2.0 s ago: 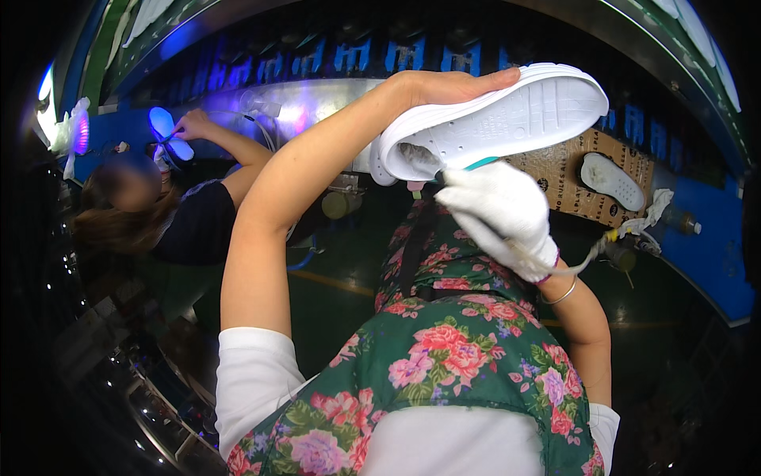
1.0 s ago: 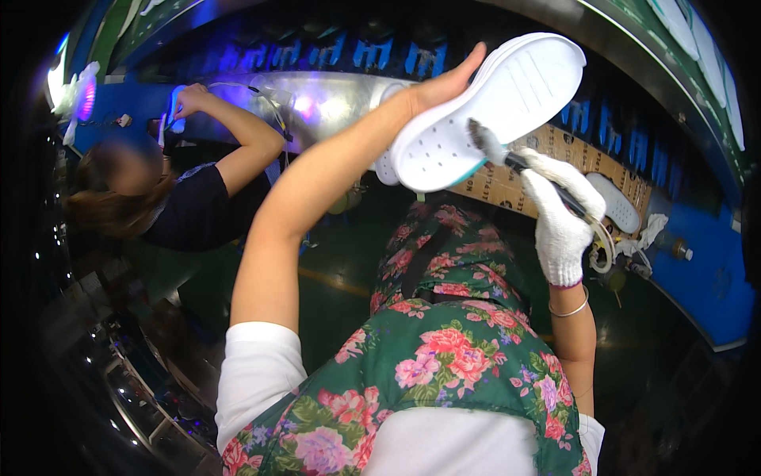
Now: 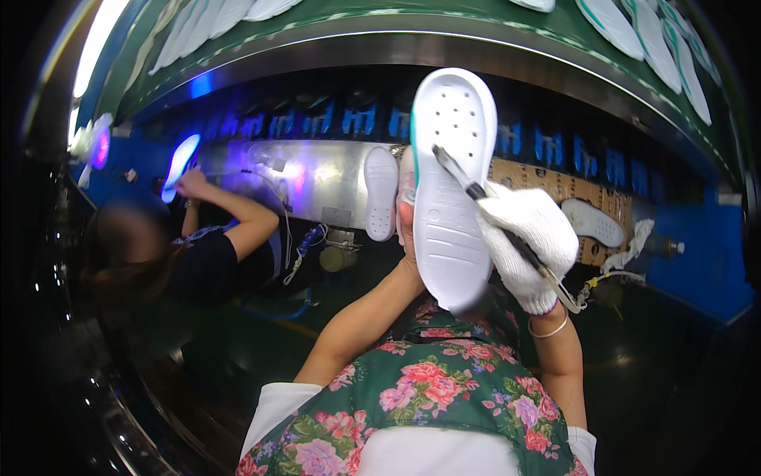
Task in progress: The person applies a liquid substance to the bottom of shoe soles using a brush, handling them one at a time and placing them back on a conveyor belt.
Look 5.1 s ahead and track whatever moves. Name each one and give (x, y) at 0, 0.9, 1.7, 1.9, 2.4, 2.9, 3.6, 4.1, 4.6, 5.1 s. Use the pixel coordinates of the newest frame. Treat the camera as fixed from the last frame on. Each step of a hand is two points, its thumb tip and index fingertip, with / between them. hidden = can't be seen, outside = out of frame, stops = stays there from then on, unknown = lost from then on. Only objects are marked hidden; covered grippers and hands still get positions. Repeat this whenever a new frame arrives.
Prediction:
glue brush with feed tube: (487, 202) (495, 189) (448, 229) (470, 223) (446, 271) (448, 263) (510, 208) (559, 218) (512, 226) (526, 203)
white shoe sole with teal stripe: (453, 188) (460, 168) (441, 128) (448, 136) (479, 144) (501, 150) (459, 180) (428, 81) outside outside
white shoe sole with teal stripe: hidden hidden hidden hidden hidden hidden hidden outside outside (247, 70)
left hand: (395, 205)/(460, 178) (414, 183)/(472, 168) (374, 154)/(476, 137) (376, 148)/(471, 129) (381, 118)/(487, 132) (411, 113)/(488, 133) (412, 167)/(470, 163) (333, 93)/(468, 50) (328, 11)/outside (188, 133)/(175, 131)
right hand: (487, 218)/(487, 201) (484, 209)/(487, 192) (458, 248)/(448, 234) (464, 247)/(457, 234) (448, 281)/(441, 274) (450, 280)/(445, 265) (509, 214)/(509, 201) (559, 228)/(565, 210) (513, 229)/(516, 218) (539, 210)/(538, 195)

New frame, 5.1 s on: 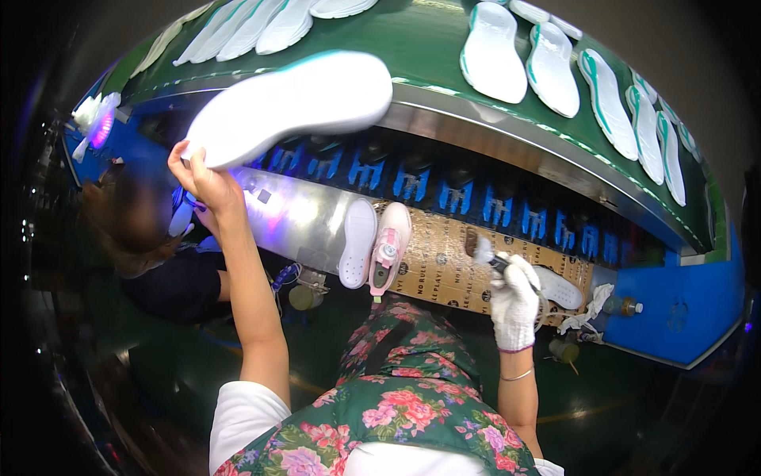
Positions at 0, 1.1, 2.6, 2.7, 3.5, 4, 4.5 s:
glue brush with feed tube: (501, 265) (463, 240) (398, 304) (418, 284) (410, 297) (402, 300) (421, 286)
white shoe sole with teal stripe: (289, 105) (436, 270) (395, 218) (392, 212) (440, 220) (445, 242) (435, 241)
left hand: (204, 143)/(191, 137) (396, 248)/(451, 250) (327, 204)/(411, 205) (328, 200)/(411, 202) (393, 166)/(461, 202) (465, 202)/(459, 228) (473, 216)/(446, 227)
right hand: (511, 272)/(511, 259) (456, 256)/(453, 241) (407, 313)/(399, 303) (409, 313)/(401, 300) (405, 316)/(398, 304) (405, 314)/(397, 305) (419, 293)/(413, 286)

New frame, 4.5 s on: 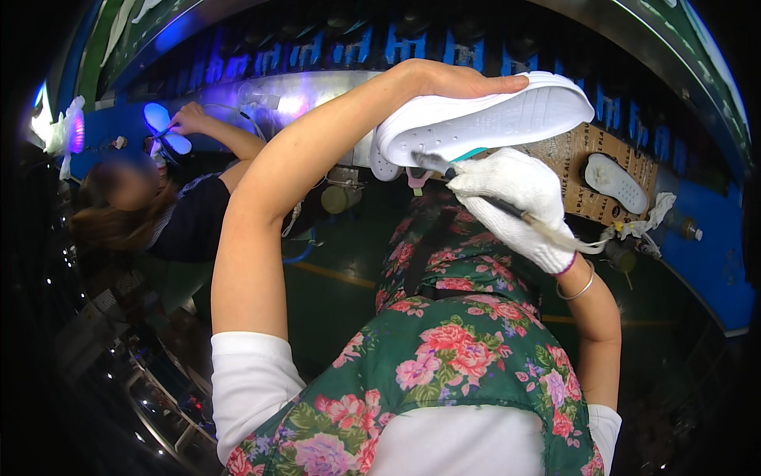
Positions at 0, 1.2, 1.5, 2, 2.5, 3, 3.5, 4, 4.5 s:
glue brush with feed tube: (473, 184) (530, 186) (543, 178) (546, 136) (528, 147) (509, 156) (504, 174) (467, 218) (486, 207)
white shoe sole with teal stripe: (487, 121) (464, 146) (475, 141) (503, 144) (475, 126) (464, 91) (439, 74) (439, 65) (485, 78)
left hand: (535, 89)/(497, 102) (413, 108)/(478, 110) (393, 160)/(485, 126) (456, 159)/(510, 136) (435, 135)/(497, 120) (410, 116)/(493, 97) (380, 102)/(491, 81) (372, 87)/(486, 72) (392, 63)/(512, 92)
right hand: (471, 194)/(463, 185) (520, 193)/(518, 181) (528, 186)/(535, 169) (531, 150)/(537, 129) (526, 157)/(532, 137) (501, 171)/(507, 154) (492, 191)/(496, 172) (464, 230)/(460, 219) (475, 222)/(472, 210)

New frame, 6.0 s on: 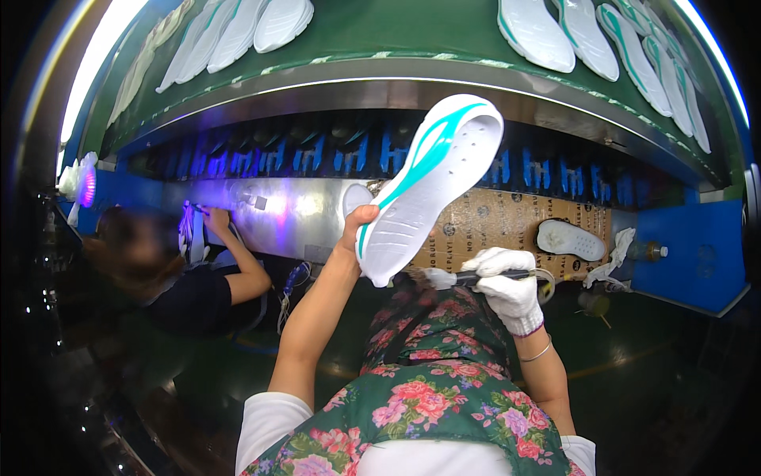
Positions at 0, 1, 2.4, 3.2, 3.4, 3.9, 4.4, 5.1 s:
glue brush with feed tube: (482, 277) (551, 246) (479, 264) (487, 245) (504, 227) (427, 243) (439, 230) (404, 247)
white shoe sole with teal stripe: (428, 190) (439, 218) (428, 12) (428, 12) (428, 12) (428, 12) (428, 12) hidden
white shoe sole with teal stripe: hidden hidden hidden hidden (286, 70) (395, 273) (409, 247) (409, 245)
left hand: (367, 206)/(421, 192) (385, 234)/(433, 211) (293, 10)/(287, 9) (304, 14)/(304, 7) (202, 105)/(193, 96) (359, 203)/(392, 198) (357, 230)/(438, 224) (361, 230)/(426, 220)
right hand: (476, 287)/(476, 276) (565, 256)/(567, 242) (486, 265)/(485, 257) (497, 245)/(495, 237) (518, 229)/(515, 223) (429, 256)/(427, 233) (435, 242)/(436, 226) (412, 261)/(402, 250)

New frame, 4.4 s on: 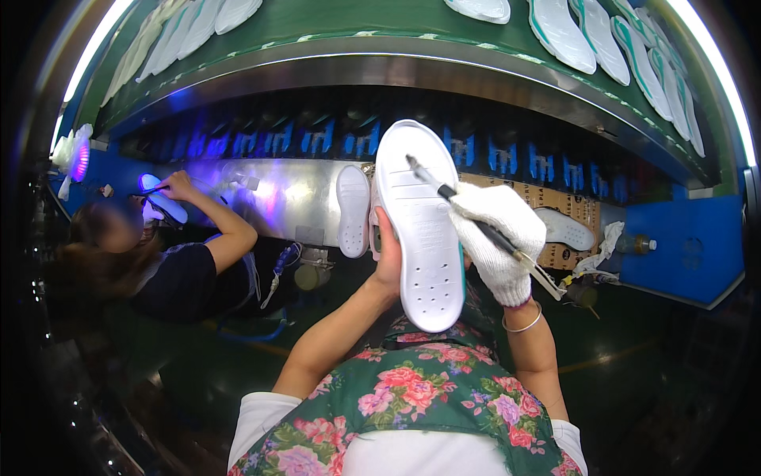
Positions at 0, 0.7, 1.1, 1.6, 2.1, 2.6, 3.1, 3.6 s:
glue brush with feed tube: (464, 205) (428, 221) (411, 247) (417, 233) (402, 268) (407, 254) (396, 265) (398, 265)
white shoe sole with teal stripe: (422, 226) (421, 224) (394, 203) (365, 176) (365, 165) (392, 155) (430, 172) (429, 204)
left hand: (370, 207)/(451, 204) (374, 207)/(437, 201) (344, 193)/(406, 179) (321, 179)/(414, 171) (318, 163)/(405, 157) (334, 137)/(422, 148) (403, 131)/(447, 158) (453, 162)/(442, 178)
right hand: (459, 217)/(462, 200) (433, 236)/(427, 223) (418, 264)/(407, 251) (412, 262)/(404, 252) (411, 283)/(401, 272) (405, 275)/(398, 263) (401, 282)/(391, 271) (402, 274)/(395, 263)

